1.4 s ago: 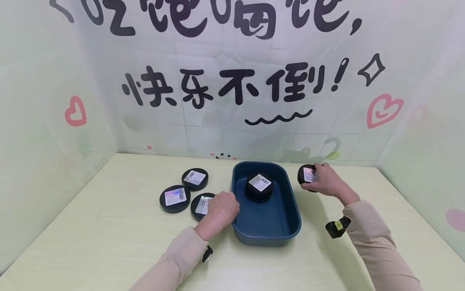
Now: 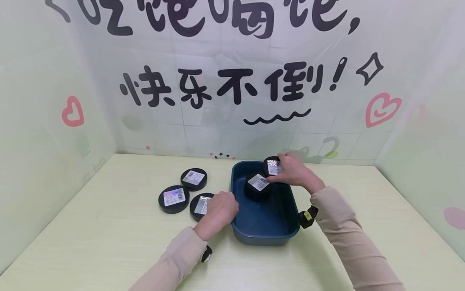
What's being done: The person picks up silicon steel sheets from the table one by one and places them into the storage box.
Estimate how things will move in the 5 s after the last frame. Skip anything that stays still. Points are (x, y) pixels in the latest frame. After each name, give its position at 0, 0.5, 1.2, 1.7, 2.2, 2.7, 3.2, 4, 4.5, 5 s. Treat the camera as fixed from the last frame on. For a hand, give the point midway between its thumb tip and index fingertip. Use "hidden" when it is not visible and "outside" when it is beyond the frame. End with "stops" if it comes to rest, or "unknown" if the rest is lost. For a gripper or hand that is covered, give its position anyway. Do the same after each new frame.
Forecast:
black round disc with white label: (274, 167) (267, 171) (263, 175) (260, 177) stops
right hand: (265, 169) (259, 174) (253, 178) (250, 180) (250, 179) (248, 178) (248, 177) (250, 175) (270, 170) (282, 184)

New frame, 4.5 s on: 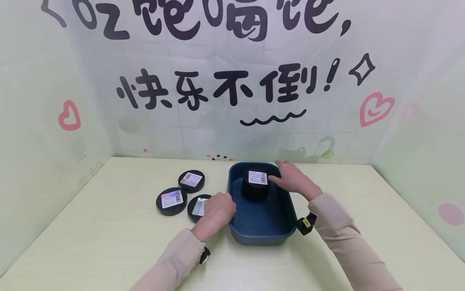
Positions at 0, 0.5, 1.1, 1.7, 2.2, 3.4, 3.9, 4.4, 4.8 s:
left hand: (224, 207) (224, 206) (224, 206) (224, 205) (224, 202) (204, 208) stops
right hand: (266, 170) (278, 184) (279, 189) (281, 190) stops

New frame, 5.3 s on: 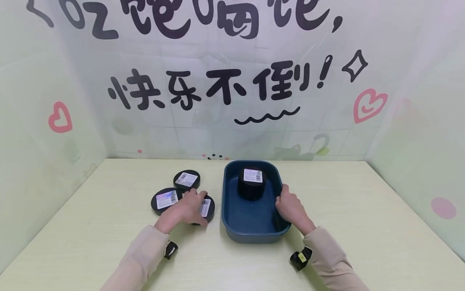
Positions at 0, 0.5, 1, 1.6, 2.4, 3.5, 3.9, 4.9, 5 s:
black round disc with white label: (201, 208) (201, 194) (224, 187) (247, 200) (255, 217) stops
left hand: (200, 209) (199, 193) (224, 187) (244, 200) (252, 218) (250, 218) (251, 218) (245, 196) (240, 190)

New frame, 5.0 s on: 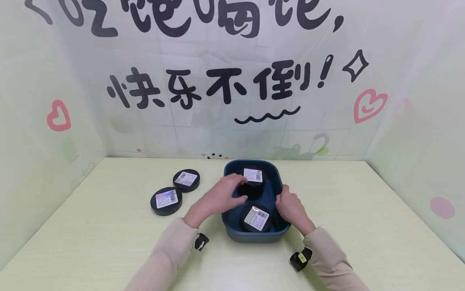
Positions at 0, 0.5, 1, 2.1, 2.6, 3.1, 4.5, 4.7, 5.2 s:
black round disc with white label: (166, 200) (166, 200) (166, 200) (166, 200) (168, 199) (168, 199) (167, 196) (171, 194) (185, 188)
left hand: (240, 190) (211, 184) (192, 185) (167, 194) (167, 200) (165, 202) (163, 199) (167, 195) (180, 187)

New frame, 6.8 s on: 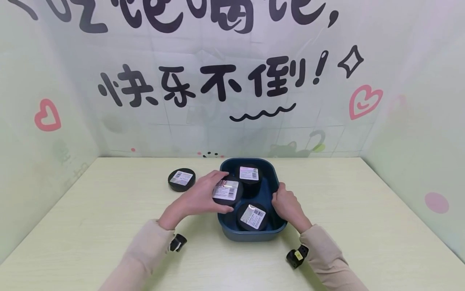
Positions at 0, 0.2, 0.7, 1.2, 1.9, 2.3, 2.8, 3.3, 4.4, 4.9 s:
black round disc with white label: (227, 191) (233, 193) (244, 201) (249, 204) (253, 208) stops
left hand: (224, 190) (230, 192) (240, 200) (246, 203) (249, 208) (251, 209) (252, 211) (251, 212) (250, 211) (244, 200)

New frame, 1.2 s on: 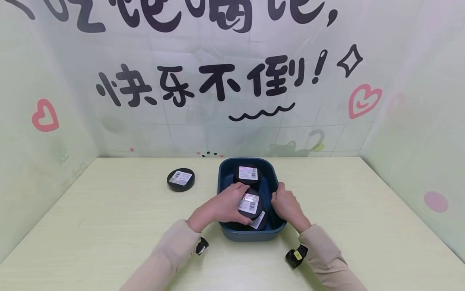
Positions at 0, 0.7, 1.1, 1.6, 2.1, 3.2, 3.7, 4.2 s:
black round disc with white label: (248, 204) (252, 208) stops
left hand: (245, 203) (248, 208) (250, 209) (251, 211) (250, 212) (249, 211) (244, 200) (224, 183)

